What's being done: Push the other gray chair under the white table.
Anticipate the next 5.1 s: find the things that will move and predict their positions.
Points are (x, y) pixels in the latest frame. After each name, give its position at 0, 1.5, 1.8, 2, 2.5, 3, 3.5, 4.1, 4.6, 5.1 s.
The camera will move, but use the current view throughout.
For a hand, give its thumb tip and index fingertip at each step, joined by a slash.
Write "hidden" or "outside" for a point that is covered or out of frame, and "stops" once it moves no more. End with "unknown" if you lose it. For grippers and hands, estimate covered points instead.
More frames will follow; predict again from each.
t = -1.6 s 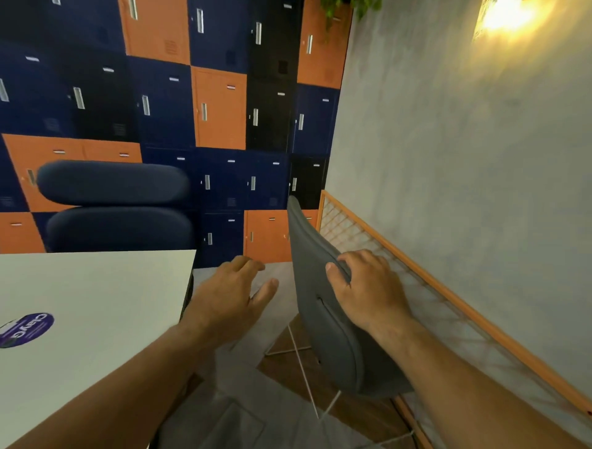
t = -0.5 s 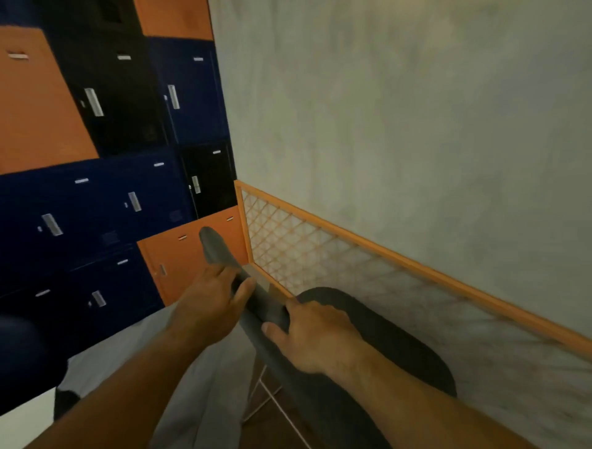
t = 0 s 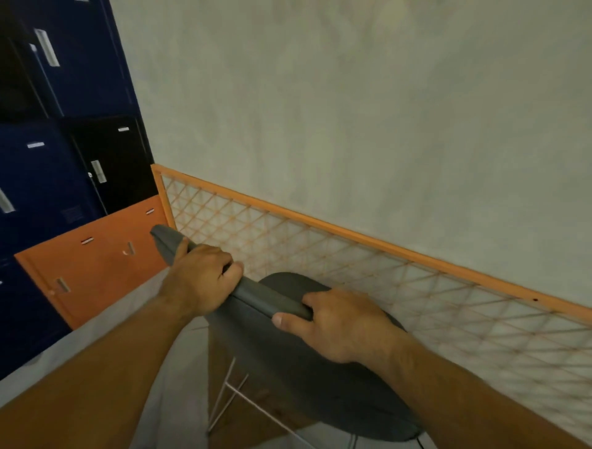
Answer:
gray padded chair: (291, 352) outside outside outside outside outside outside outside outside (441, 405)
left hand: (238, 259)/(228, 280) (255, 358)/(251, 392) (257, 372)/(253, 405) (255, 383)/(251, 413) outside outside (265, 440)/outside (175, 428)/outside (215, 441)/outside (331, 412)/outside
right hand: (272, 317)/(305, 324) (424, 430)/(418, 394) (412, 439)/(411, 395) outside/(424, 412) outside/(438, 433) (438, 415)/(430, 387) (431, 385)/(428, 385) (378, 352)/(396, 368) (397, 348)/(407, 356) (429, 302)/(450, 308)

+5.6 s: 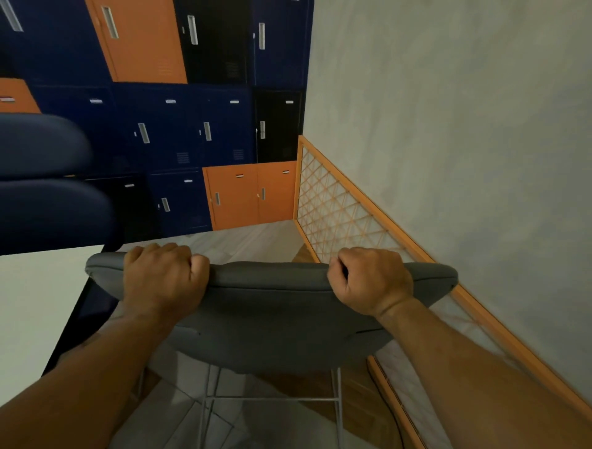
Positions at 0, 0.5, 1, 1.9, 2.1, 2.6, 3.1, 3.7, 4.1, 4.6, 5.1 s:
gray padded chair: (273, 321) (285, 313) (326, 315) (306, 337) (303, 335) (330, 320) (365, 313) (351, 301) (324, 295) (300, 289) (321, 284)
left hand: (196, 252)/(187, 281) (207, 251)/(199, 276) (247, 270)/(233, 304) (234, 273)/(212, 304) (221, 267)/(201, 299) (223, 276)/(216, 312) (288, 283)/(288, 324) (313, 279)/(301, 324) (282, 275)/(273, 320) (244, 274)/(225, 314) (250, 281)/(249, 315)
right hand: (333, 258)/(345, 276) (340, 251)/(351, 266) (375, 243)/(388, 255) (306, 263)/(323, 282) (304, 261)/(322, 280) (317, 258)/(334, 276) (359, 248)/(373, 262) (344, 231)/(354, 239) (323, 226)/(334, 238) (296, 228)/(309, 243) (304, 233)/(318, 246)

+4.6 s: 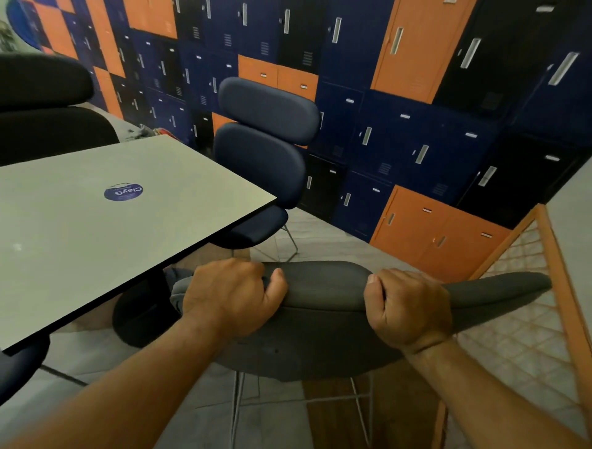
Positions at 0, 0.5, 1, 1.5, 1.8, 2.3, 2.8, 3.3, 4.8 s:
gray padded chair: (324, 329) (351, 346) (346, 370) (349, 412) (343, 425) (348, 412) outside outside outside
left hand: (280, 266)/(254, 287) (280, 276)/(264, 304) (279, 308)/(258, 346) (266, 363)/(252, 419) (268, 371)/(250, 424) (265, 371)/(256, 426) outside outside outside
right hand: (373, 271)/(379, 297) (377, 282)/(386, 309) (384, 303)/(396, 333) (378, 325)/(394, 352) (381, 327)/(396, 356) (378, 328)/(391, 353) (375, 381)/(392, 397) (343, 375)/(360, 386) (295, 337)/(307, 348)

